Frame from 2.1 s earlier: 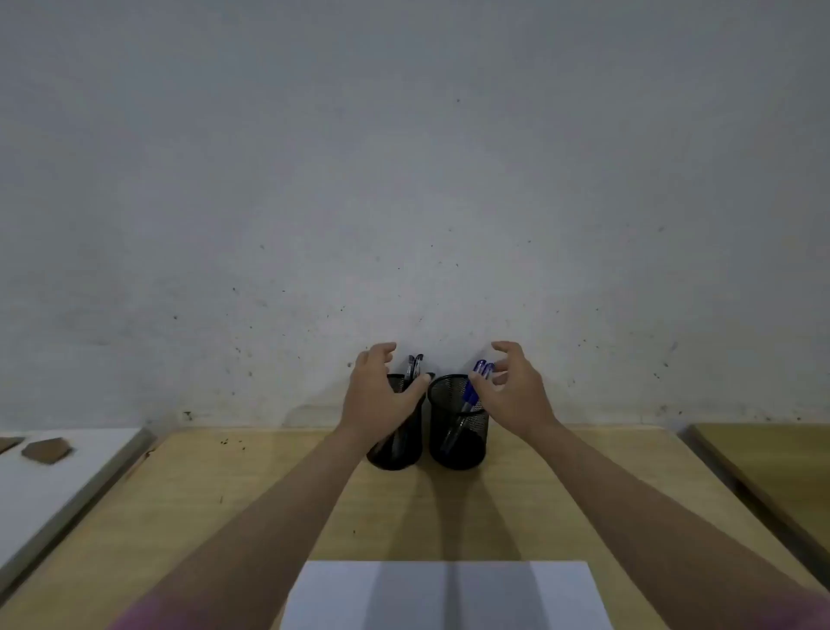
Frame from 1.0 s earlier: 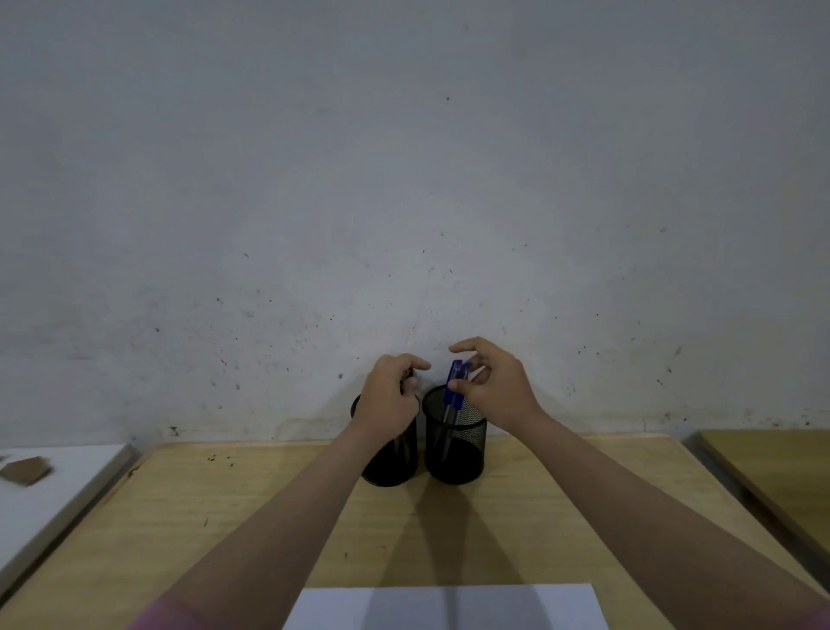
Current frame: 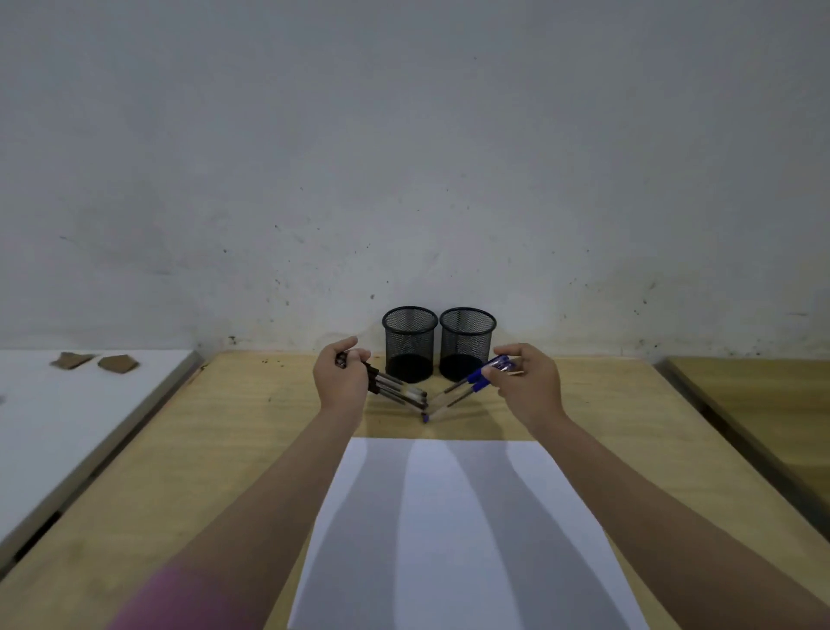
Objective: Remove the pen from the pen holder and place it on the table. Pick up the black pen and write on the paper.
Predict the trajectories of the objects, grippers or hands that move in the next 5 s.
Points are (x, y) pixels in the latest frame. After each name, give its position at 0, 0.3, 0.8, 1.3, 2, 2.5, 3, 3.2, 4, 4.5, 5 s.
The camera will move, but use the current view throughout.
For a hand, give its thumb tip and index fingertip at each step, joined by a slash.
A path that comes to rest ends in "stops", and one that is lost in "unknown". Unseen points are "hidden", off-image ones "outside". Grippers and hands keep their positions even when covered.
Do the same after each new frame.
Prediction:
pair of blue pens: (469, 384) (472, 395) (461, 399) stops
black pen: hidden hidden hidden (371, 406) (398, 405) (430, 386) (520, 349) (487, 368) (405, 413) (387, 410) (383, 414)
black pen cap: hidden hidden hidden hidden hidden hidden (281, 402) (306, 420) (325, 426) stops
left hand: (354, 352)/(357, 340) (372, 373)/(372, 375) (354, 394)/(345, 371) (336, 481)/(343, 436) (353, 424)/(355, 402) (366, 404)/(371, 395) (281, 400)/(286, 392) (305, 422)/(305, 412) (336, 499)/(341, 451) stops
right hand: (482, 371)/(493, 353) (494, 387)/(504, 380) (449, 393)/(446, 388) (378, 409)/(372, 399) (394, 403)/(385, 399) (395, 385)/(397, 381) (483, 339)/(475, 344) (454, 363)/(448, 373) (367, 414)/(369, 422) (359, 416)/(366, 422) (356, 419)/(367, 423)

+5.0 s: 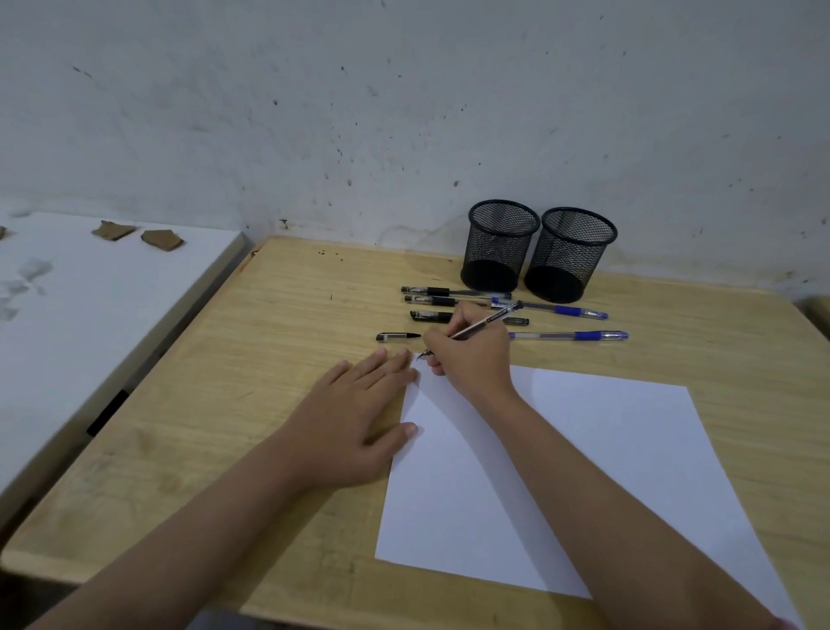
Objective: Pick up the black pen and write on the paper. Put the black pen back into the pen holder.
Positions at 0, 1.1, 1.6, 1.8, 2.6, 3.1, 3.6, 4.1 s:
black pen: (469, 330) (480, 329) (486, 316) (489, 305) (528, 310) (523, 290) (563, 149) (518, 214)
black pen cap: (398, 336) (398, 336) (400, 338) (393, 324) (440, 304) hidden hidden hidden
left hand: (414, 422)/(419, 363) (417, 425)/(421, 365) (395, 339)/(403, 323) (392, 326)/(401, 317) (434, 306)/(450, 297) (447, 277)/(461, 266) (505, 228)/(466, 192) (512, 228)/(486, 210)
right hand: (435, 332)/(451, 339) (444, 335)/(461, 340) (439, 309)/(449, 309) (444, 304)/(456, 299) (489, 311)/(488, 306) (492, 293)/(506, 269) (565, 134)/(598, 55) (527, 188)/(532, 157)

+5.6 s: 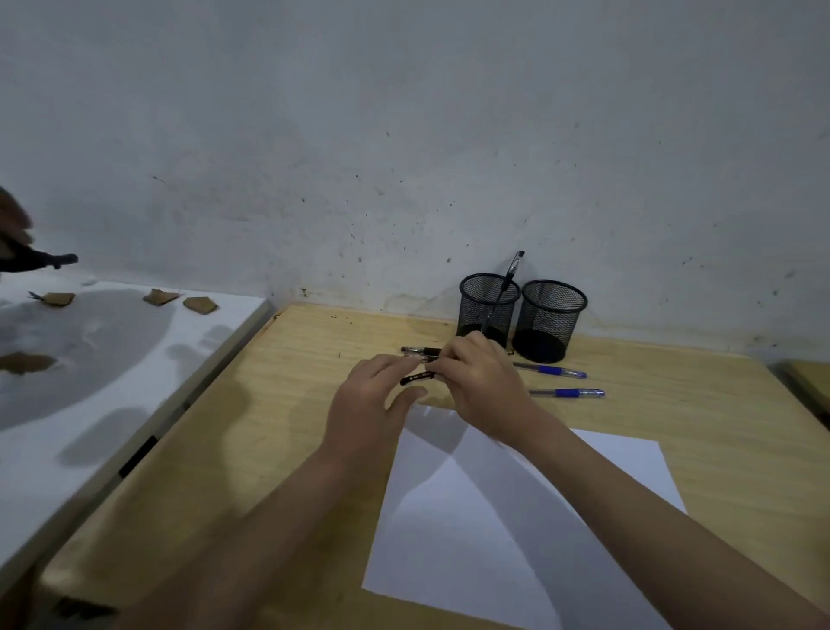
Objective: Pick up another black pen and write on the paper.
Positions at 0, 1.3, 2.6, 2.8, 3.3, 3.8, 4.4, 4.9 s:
black pen: (434, 373) (586, 366) (470, 376) (469, 378) (463, 379) (464, 379) (468, 378) (487, 372)
black pen cap: hidden (404, 370) (409, 385) stops
left hand: (425, 385)/(420, 358) (399, 370)/(403, 364) (404, 446)/(413, 403) (404, 448)/(406, 403) (403, 448)/(404, 401) (402, 446)/(403, 398) (403, 447)/(406, 400) (405, 390)/(409, 368)
right hand: (443, 368)/(436, 365) (542, 351)/(532, 362) (433, 383)/(446, 385) (434, 384)/(447, 390) (429, 387)/(443, 391) (429, 387)/(444, 390) (435, 390)/(451, 392) (448, 366)/(452, 367)

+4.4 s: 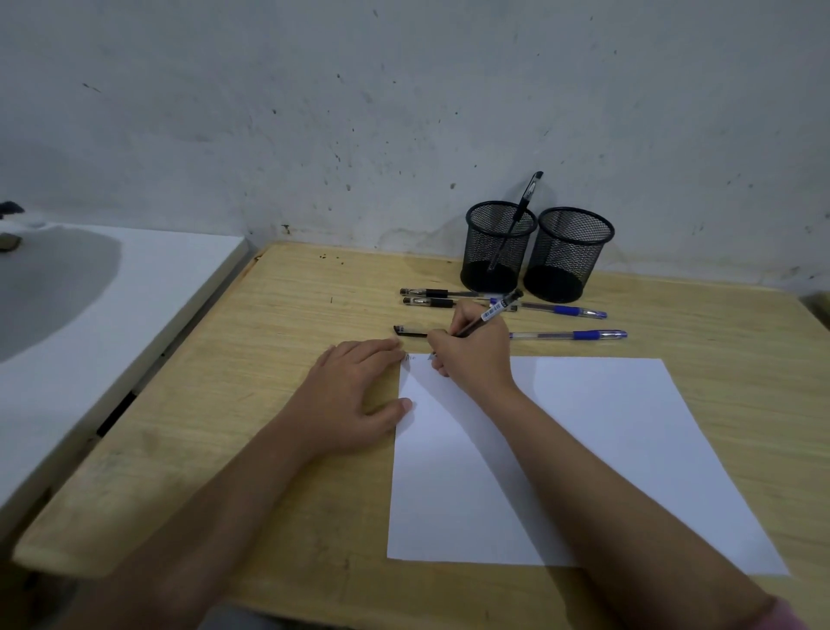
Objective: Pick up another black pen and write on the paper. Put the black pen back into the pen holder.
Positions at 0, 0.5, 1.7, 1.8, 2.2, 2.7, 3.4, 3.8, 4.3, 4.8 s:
black pen: (477, 322) (499, 314) (578, 306) (569, 304) (606, 325) outside outside hidden hidden hidden
left hand: (407, 400)/(407, 347) (406, 337)/(409, 312) (486, 321)/(497, 312) (489, 318)/(495, 306) (540, 310)/(557, 297) outside outside outside outside (473, 372)/(470, 319)
right hand: (440, 335)/(459, 338) (454, 309)/(459, 310) (503, 316)/(506, 334) (509, 324)/(524, 351) (599, 328)/(586, 312) outside outside outside outside (570, 350)/(569, 327)

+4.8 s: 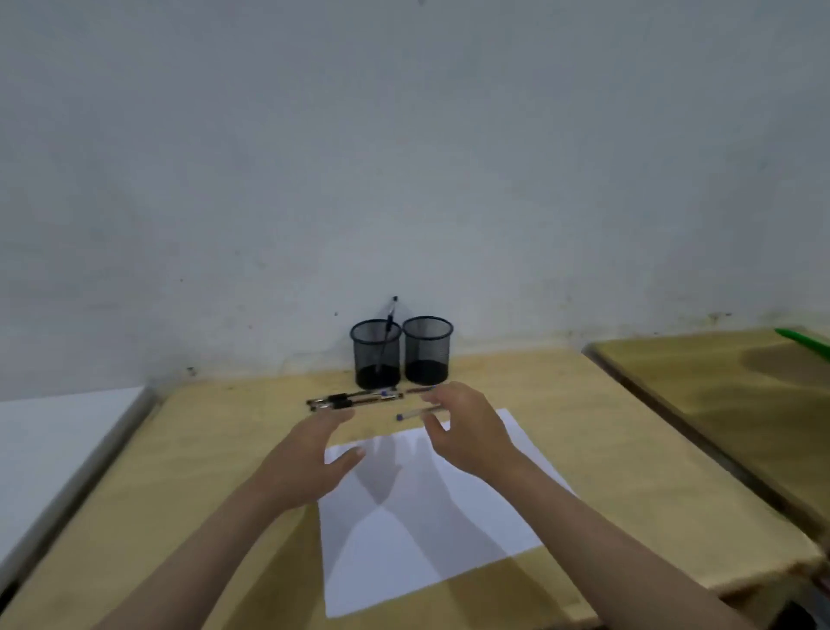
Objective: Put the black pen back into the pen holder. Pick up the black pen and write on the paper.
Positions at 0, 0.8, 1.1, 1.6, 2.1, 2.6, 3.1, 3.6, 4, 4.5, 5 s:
black pen: (358, 401) (339, 405) (337, 400) (373, 369) (398, 384) (451, 372) (413, 391) (376, 404) (356, 412) stops
left hand: (364, 444)/(356, 407) (301, 479)/(287, 449) (304, 442)/(283, 402) (334, 397)/(334, 389) (347, 417)/(356, 406) (287, 442)/(289, 431) (278, 445)/(284, 424) (328, 491)/(314, 457) (322, 490)/(314, 461) (321, 491)/(313, 455) (321, 491)/(314, 453)
right hand: (426, 410)/(423, 395) (335, 403)/(326, 399) (333, 401)/(323, 399) (361, 386)/(373, 391) (366, 387)/(366, 395) (416, 369)/(416, 378) (381, 392)/(381, 401) (340, 406)/(348, 415) (323, 423)/(338, 426) (334, 425)/(344, 426) (334, 428)/(346, 427)

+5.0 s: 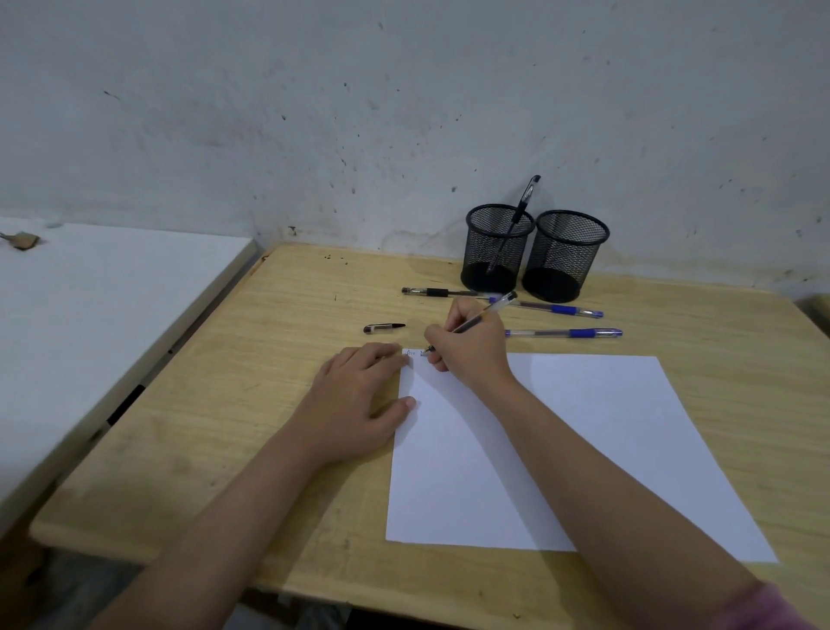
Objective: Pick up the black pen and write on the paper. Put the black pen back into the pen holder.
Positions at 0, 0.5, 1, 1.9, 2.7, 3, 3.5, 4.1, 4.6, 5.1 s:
black pen: (469, 323) (477, 322) (488, 322) (483, 294) (494, 254) (512, 257) (578, 138) (517, 217) stops
black pen cap: (384, 327) (384, 327) (384, 327) (406, 302) hidden hidden hidden hidden hidden hidden
left hand: (410, 398)/(409, 352) (410, 397)/(409, 353) (404, 387)/(399, 349) (408, 306)/(414, 297) (416, 257)/(432, 250) (440, 243)/(456, 235) (504, 219)/(472, 194) (503, 224)/(474, 211) (440, 286)/(402, 256) (396, 328)/(371, 294)
right hand: (436, 331)/(451, 333) (445, 331)/(461, 333) (447, 315)/(465, 325) (458, 291)/(454, 293) (465, 276)/(474, 271) (493, 258)/(489, 241) (576, 134)/(636, 51) (530, 206)/(557, 165) (473, 253)/(468, 249) (445, 293)/(430, 292)

